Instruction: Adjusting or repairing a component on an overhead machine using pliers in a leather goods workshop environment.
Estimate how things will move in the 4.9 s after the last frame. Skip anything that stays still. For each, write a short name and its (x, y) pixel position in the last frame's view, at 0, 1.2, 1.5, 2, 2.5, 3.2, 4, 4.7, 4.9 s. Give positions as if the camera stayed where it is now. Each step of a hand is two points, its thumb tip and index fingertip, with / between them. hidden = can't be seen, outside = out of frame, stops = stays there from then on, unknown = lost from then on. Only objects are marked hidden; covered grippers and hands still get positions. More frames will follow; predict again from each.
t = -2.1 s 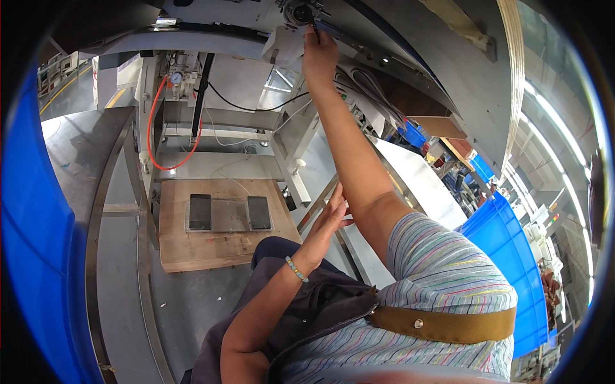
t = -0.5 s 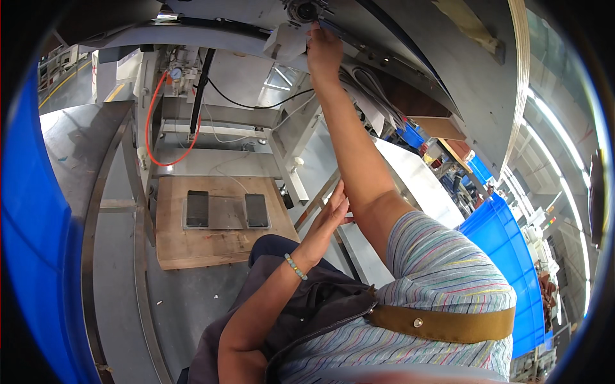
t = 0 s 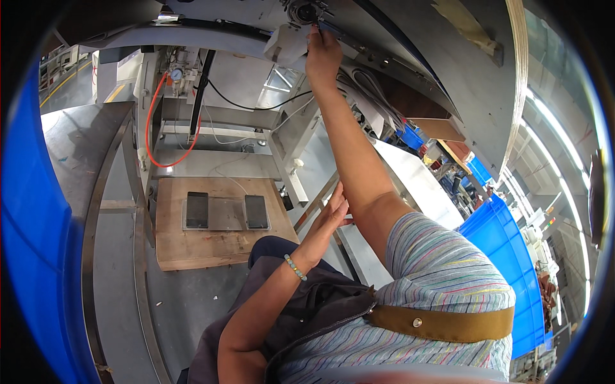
red and black thread snips on a cord: (317, 27) (232, 131) (247, 127) (317, 32) (316, 26) (316, 23) (322, 25) (259, 126) (247, 151)
left hand: (340, 201)/(342, 180) (208, 153)/(207, 139) (184, 157)/(191, 142) (317, 199)/(318, 188) (324, 204)/(327, 201) (317, 197)/(322, 194) (315, 194)/(319, 191) (244, 155)/(245, 137) (214, 155)/(226, 137)
right hand: (315, 30)/(309, 39) (241, 140)/(245, 126) (256, 129)/(263, 120) (319, 31)/(310, 42) (316, 26)/(306, 37) (318, 27)/(312, 35) (321, 30)/(316, 41) (267, 134)/(272, 126) (256, 158)/(262, 147)

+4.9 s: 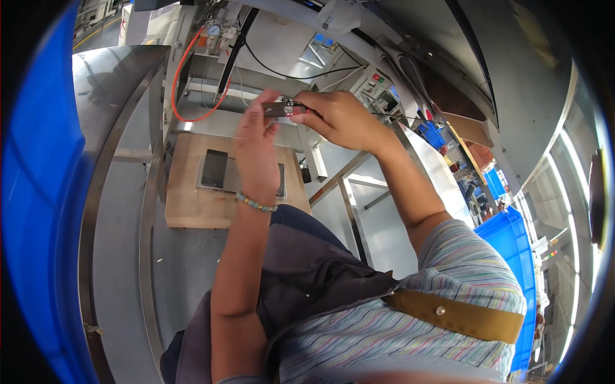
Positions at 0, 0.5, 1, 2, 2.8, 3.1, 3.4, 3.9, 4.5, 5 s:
red and black thread snips on a cord: (288, 108) (377, 10) (376, 2) outside (375, 3) stops
left hand: (254, 106)/(268, 92) (309, 142)/(288, 124) (382, 182)/(396, 167) (370, 173)/(390, 158) (376, 178)/(395, 164) (379, 179)/(400, 164) (381, 178)/(403, 163) (382, 180)/(401, 163) (376, 180)/(395, 166) (375, 177)/(394, 162)
right hand: (298, 117)/(304, 108) (379, 13)/(366, 21) (377, 3)/(365, 11) (372, 2)/(363, 9) (375, 5)/(365, 13) (379, 1)/(367, 11) (379, 1)/(368, 12) (373, 2)/(362, 11) (373, 9)/(367, 15) (370, 3)/(372, 12)

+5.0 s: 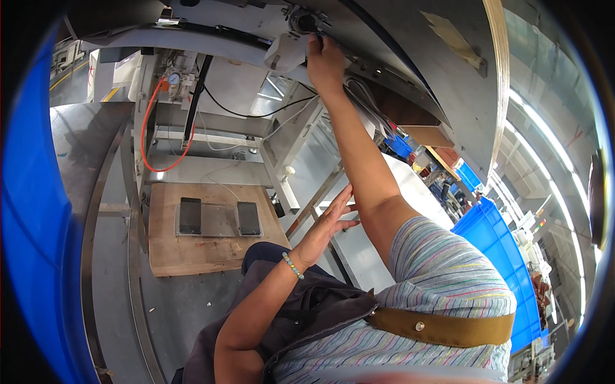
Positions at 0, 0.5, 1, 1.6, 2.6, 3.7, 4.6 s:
red and black thread snips on a cord: (317, 36) (312, 35) (315, 36) (301, 44) (330, 41) (320, 29) (320, 31)
left hand: (336, 205)/(353, 186) (332, 205)/(349, 184) (338, 207)/(354, 186) (345, 212)/(357, 195) (342, 210)/(361, 194) (335, 201)/(357, 189) (335, 201)/(354, 189)
right hand: (313, 37)/(316, 44) (312, 37)/(304, 46) (317, 35)/(303, 46) (304, 51)/(297, 64) (328, 46)/(340, 52) (321, 36)/(335, 38) (319, 31)/(330, 30)

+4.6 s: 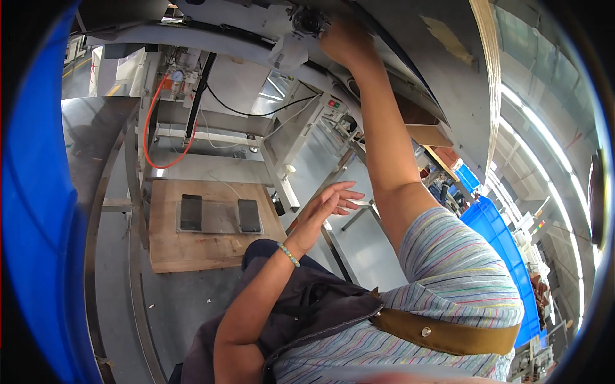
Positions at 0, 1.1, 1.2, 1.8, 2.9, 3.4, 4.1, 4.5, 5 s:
red and black thread snips on a cord: (321, 32) (271, 162) (271, 163) (270, 168) (327, 47) (320, 36) (325, 35) (326, 39) (321, 35)
left hand: (336, 195)/(354, 184) (257, 164)/(265, 158) (257, 165)/(265, 160) (237, 164)/(245, 167) (173, 181)/(178, 176) (175, 183)/(180, 180) (176, 184)/(181, 182) stops
right hand: (321, 32)/(331, 31) (278, 170)/(278, 157) (278, 172)/(278, 158) (276, 188)/(271, 162) (323, 50)/(330, 42) (315, 42)/(318, 28) (317, 39)/(322, 30) (320, 45)/(323, 35) (314, 41)/(318, 28)

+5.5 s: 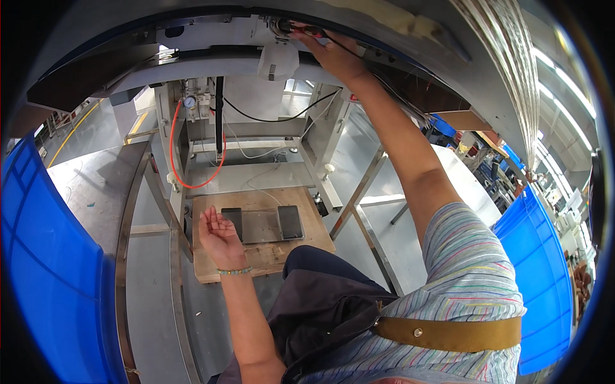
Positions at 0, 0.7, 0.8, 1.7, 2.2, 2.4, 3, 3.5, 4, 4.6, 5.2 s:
red and black thread snips on a cord: (306, 30) (321, 36) (317, 35) (310, 31) (318, 33) (325, 35) (296, 32) (326, 32) (309, 29) (307, 25) (335, 55)
left hand: (201, 215)/(206, 212) (201, 216)/(207, 212) (201, 216)/(207, 212) (202, 217)/(208, 213) (203, 217)/(209, 213) (231, 212)/(236, 209) (383, 238)/(385, 215) (386, 243)/(397, 219) (386, 239)/(398, 222) (372, 226)/(385, 209) (380, 231)/(392, 219)
right hand: (297, 39)/(300, 25) (311, 41)/(312, 32) (309, 41)/(310, 31) (304, 37)/(306, 31) (313, 31)/(314, 25) (312, 35)/(315, 27) (293, 39)/(292, 31) (327, 36)/(323, 29) (308, 37)/(301, 32) (320, 44)/(313, 36) (330, 64)/(332, 51)

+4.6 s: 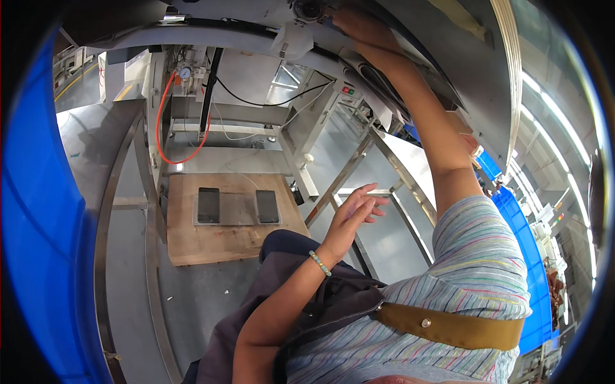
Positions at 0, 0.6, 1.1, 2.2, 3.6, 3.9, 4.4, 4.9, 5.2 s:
red and black thread snips on a cord: (332, 13) (349, 44) (358, 31) (336, 16) stops
left hand: (369, 198)/(378, 187) (374, 206)/(382, 198) (382, 213)/(389, 206) (376, 208)/(381, 202) (375, 214)/(379, 189) stops
right hand: (339, 32)/(335, 24) (342, 52)/(347, 41) (360, 27)/(358, 27) (344, 15)/(345, 17) stops

